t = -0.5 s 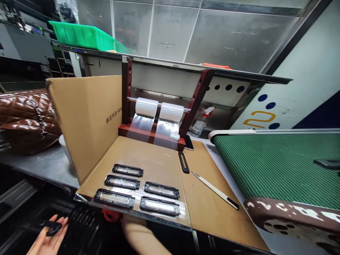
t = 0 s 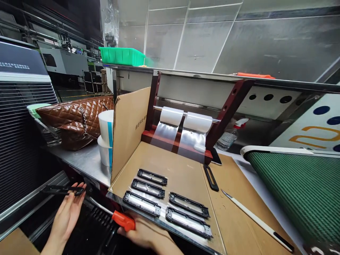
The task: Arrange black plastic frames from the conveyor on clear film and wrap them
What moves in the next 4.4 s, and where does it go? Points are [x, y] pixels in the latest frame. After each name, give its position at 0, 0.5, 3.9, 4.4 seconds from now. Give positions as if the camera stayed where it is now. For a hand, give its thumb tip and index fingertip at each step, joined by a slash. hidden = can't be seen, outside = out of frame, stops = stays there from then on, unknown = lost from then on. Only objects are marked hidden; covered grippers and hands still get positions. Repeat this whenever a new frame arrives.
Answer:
black plastic frame: [63, 190] [86, 194] [199, 236] [191, 194]
left hand: [71, 189]/[76, 183] [85, 195]/[90, 190] [168, 205]/[170, 181] [180, 163]/[179, 172]
right hand: [119, 234]/[121, 220] [119, 232]/[120, 217] outside [207, 208]/[204, 193]

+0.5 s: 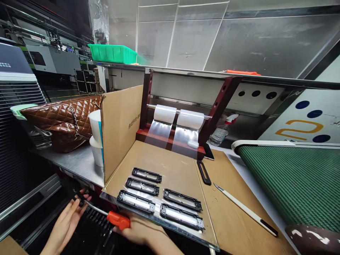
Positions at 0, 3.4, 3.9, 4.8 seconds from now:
black plastic frame: [80, 197] [192, 229] [185, 189] [181, 187]
left hand: [79, 198]/[84, 192] [162, 202]/[164, 178] [174, 160]/[173, 168] [176, 169]/[174, 163]
right hand: [114, 233]/[115, 218] outside/[207, 253] [200, 202]/[197, 187] [192, 197]/[193, 184]

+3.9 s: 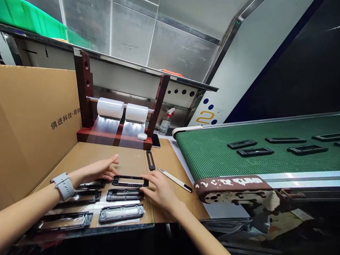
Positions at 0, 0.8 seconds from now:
left hand: [119, 156]/[121, 164] [120, 165]/[121, 159]

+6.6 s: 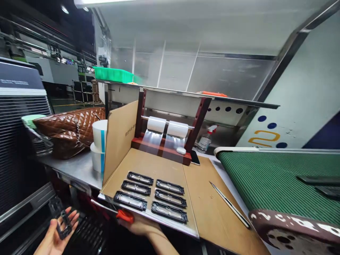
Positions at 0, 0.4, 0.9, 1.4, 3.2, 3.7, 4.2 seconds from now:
black plastic frame: [60, 217] [71, 195] [81, 207] [85, 210] outside [157, 231] [155, 189]
orange air blow gun with metal nozzle: [124, 216] [118, 222] [119, 225] [120, 226] hidden hidden hidden
left hand: [58, 213]/[66, 210] [68, 195]/[77, 190] [82, 205]/[84, 202] [88, 211]/[87, 201] unknown
right hand: [118, 219]/[120, 212] [114, 235]/[118, 223] [115, 237]/[121, 227] [115, 238]/[123, 232] outside [178, 246]/[165, 227] [164, 203]/[162, 190]

